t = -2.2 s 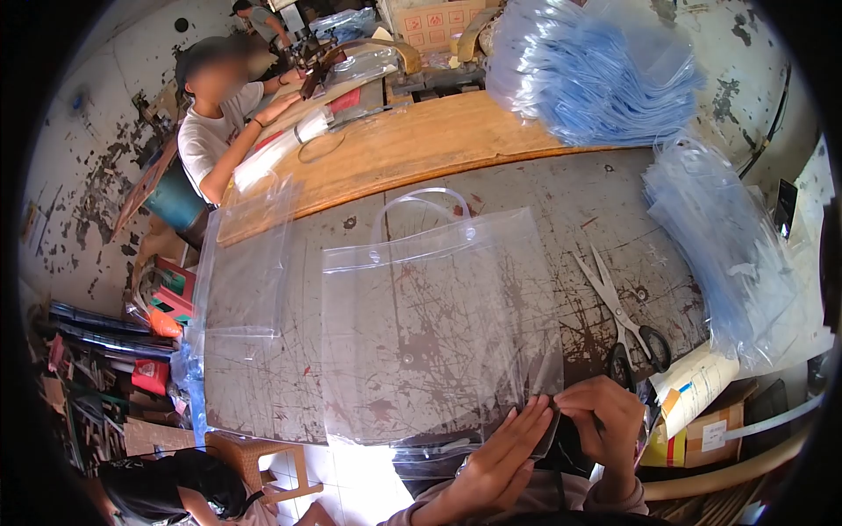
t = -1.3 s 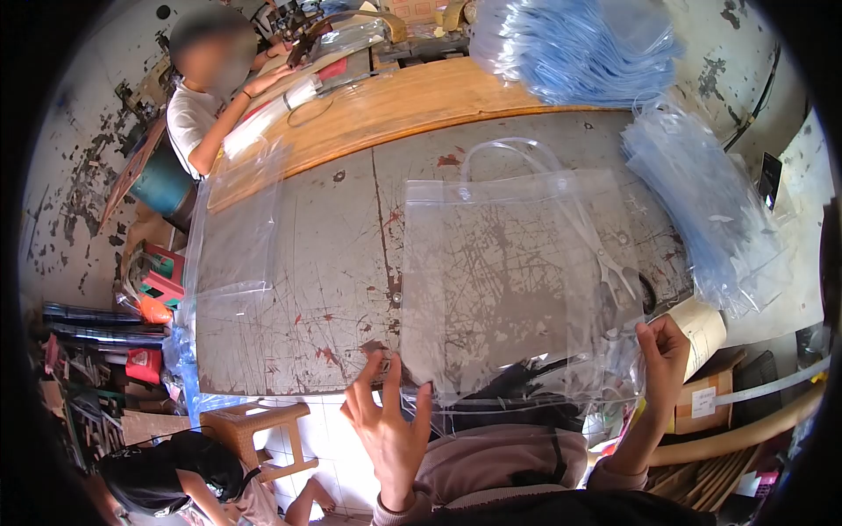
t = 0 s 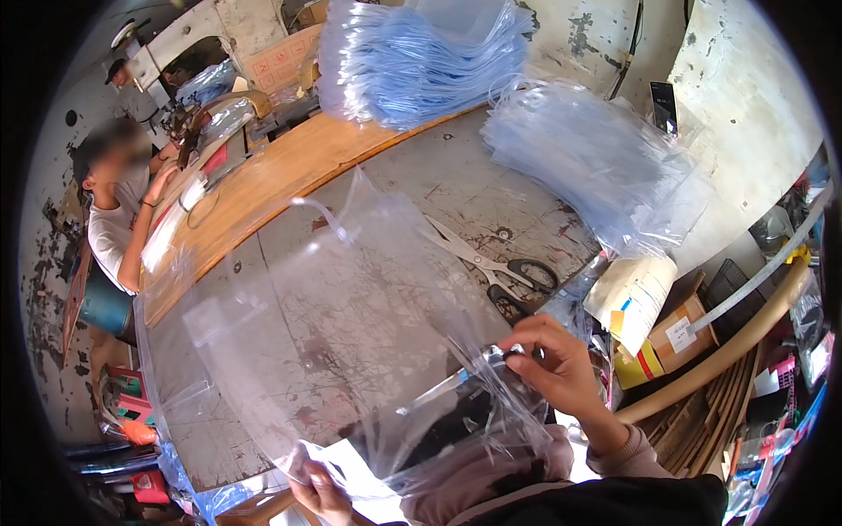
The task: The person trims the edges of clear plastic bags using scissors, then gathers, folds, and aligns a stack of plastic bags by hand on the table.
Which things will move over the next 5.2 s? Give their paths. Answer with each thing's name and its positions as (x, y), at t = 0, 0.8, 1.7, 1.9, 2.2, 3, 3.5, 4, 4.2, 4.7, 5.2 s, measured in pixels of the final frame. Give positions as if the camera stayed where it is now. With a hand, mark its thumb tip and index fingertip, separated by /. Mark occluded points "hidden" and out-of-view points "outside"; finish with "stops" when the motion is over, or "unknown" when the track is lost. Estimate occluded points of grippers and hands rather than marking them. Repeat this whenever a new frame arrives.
clear plastic bag with handles: (362, 348) (354, 289) (340, 296) (337, 299) (337, 305) (627, 156) hidden hidden hidden hidden hidden
black-handled scissors: (489, 267) (489, 267) (489, 267) (489, 267) (489, 267) (489, 267) (490, 265) (450, 292) (411, 258) (296, 179) (292, 177)
left hand: (311, 469)/(290, 444) (485, 357)/(442, 310) (393, 396)/(349, 349) (310, 400)/(257, 387) (290, 408)/(264, 397) (513, 421)/(522, 358) (532, 326)/(545, 276) (377, 390)/(332, 353) (297, 396)/(265, 374) (300, 390)/(273, 371) (379, 358)/(377, 296)
right hand: (508, 363)/(504, 345) (465, 334)/(451, 298) (410, 347)/(417, 279) (418, 337)/(421, 280) (458, 325)/(463, 276) (712, 122)/(705, 107) (733, 291)/(724, 243) (468, 347)/(460, 284) (428, 296)/(417, 247) (284, 225)/(294, 189) (637, 292)/(618, 308)

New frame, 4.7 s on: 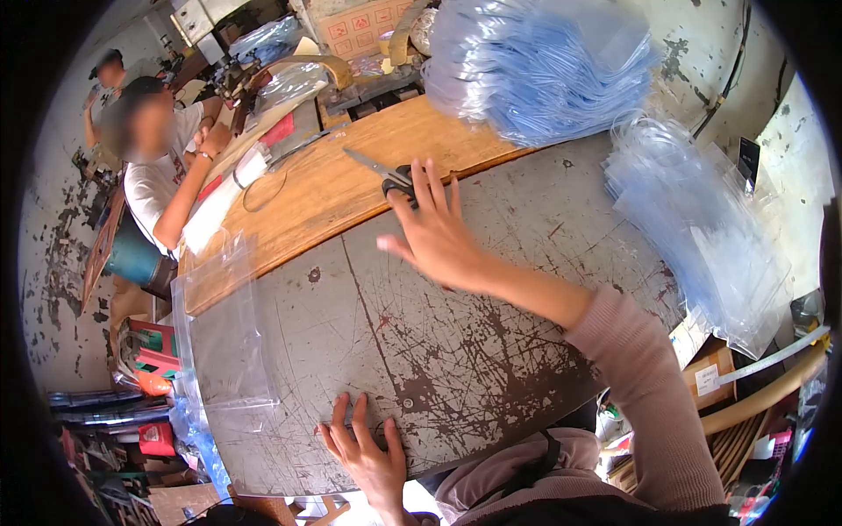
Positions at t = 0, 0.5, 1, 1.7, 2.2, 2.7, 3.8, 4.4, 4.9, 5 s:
stack of clear plastic bags: (693, 234) (693, 234) (686, 239) (684, 299) (555, 357) (508, 343) (493, 317) (493, 289) (491, 300) (493, 300)
left hand: (388, 423)/(360, 403) (495, 414)/(506, 356) (692, 295)/(643, 281) (662, 316)/(601, 277) (424, 423)/(394, 354) (353, 421)/(344, 386) (532, 441)/(506, 376) (525, 413)/(481, 362) (519, 414)/(475, 372) (520, 409)/(471, 367)
right hand: (383, 239)/(398, 196) (700, 363)/(680, 370) (755, 323)/(748, 315) (757, 329)/(746, 319) (673, 344)/(652, 339) (742, 294)/(730, 266) (553, 422)/(584, 326) (534, 405)/(547, 337) unknown

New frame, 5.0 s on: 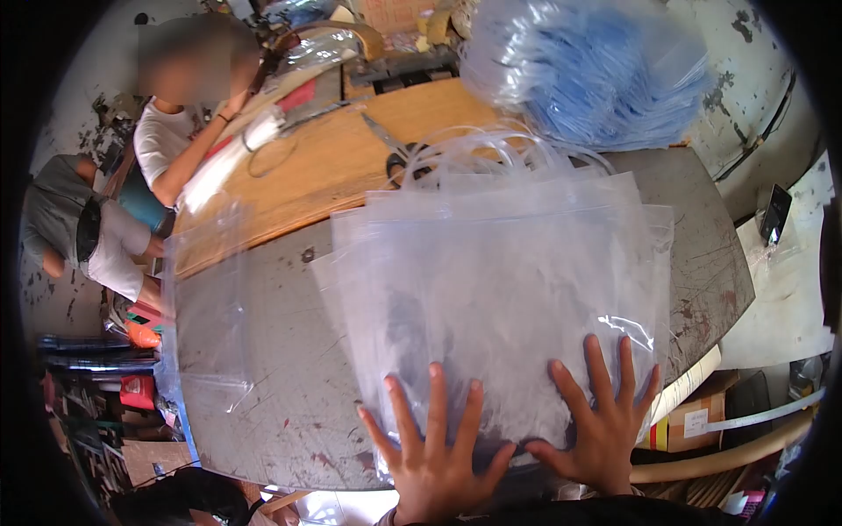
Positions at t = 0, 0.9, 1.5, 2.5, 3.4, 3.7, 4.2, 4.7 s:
stack of clear plastic bags: (500, 316) (508, 378) (512, 397) (510, 397) (512, 397) (516, 390) (514, 385) (530, 396)
left hand: (509, 442)/(464, 389) (389, 493)/(378, 471) (398, 460)/(357, 430) outside/(425, 500) (437, 523)/(442, 504) (439, 501)/(426, 486) (434, 486)/(410, 474) (421, 514)/(397, 501)
right hand: (520, 444)/(559, 372) (525, 522)/(537, 469) (622, 466)/(651, 434) (521, 499)/(519, 502) (510, 518)/(535, 498) (504, 523)/(532, 502) (502, 508)/(507, 496) (519, 520)/(524, 521)

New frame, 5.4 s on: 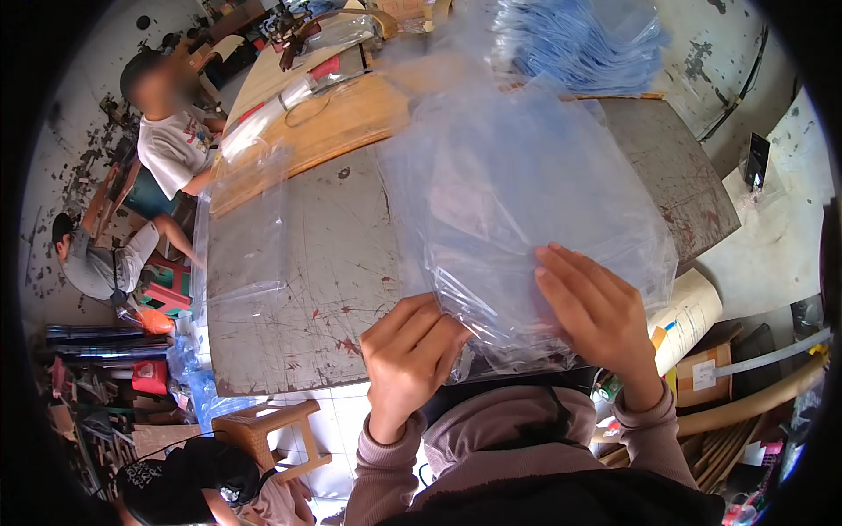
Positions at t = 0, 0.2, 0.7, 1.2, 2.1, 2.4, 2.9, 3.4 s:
stack of clear plastic bags: (526, 224) (526, 216) (542, 227) (572, 197) (554, 205) (550, 202) (552, 220) (547, 221)
left hand: (468, 333)/(449, 328) (487, 334)/(463, 321) (471, 379)/(460, 349) (478, 397)/(474, 345) (453, 313)/(450, 294) (485, 323)/(456, 282) (457, 315)/(454, 292) (470, 312)/(428, 278)
right hand: (539, 311)/(544, 274) (545, 287)/(555, 244) (562, 331)/(584, 276) (658, 256)/(687, 220) (562, 287)/(554, 270) (602, 250)/(605, 214) (571, 305)/(570, 271) (552, 301)/(545, 267)

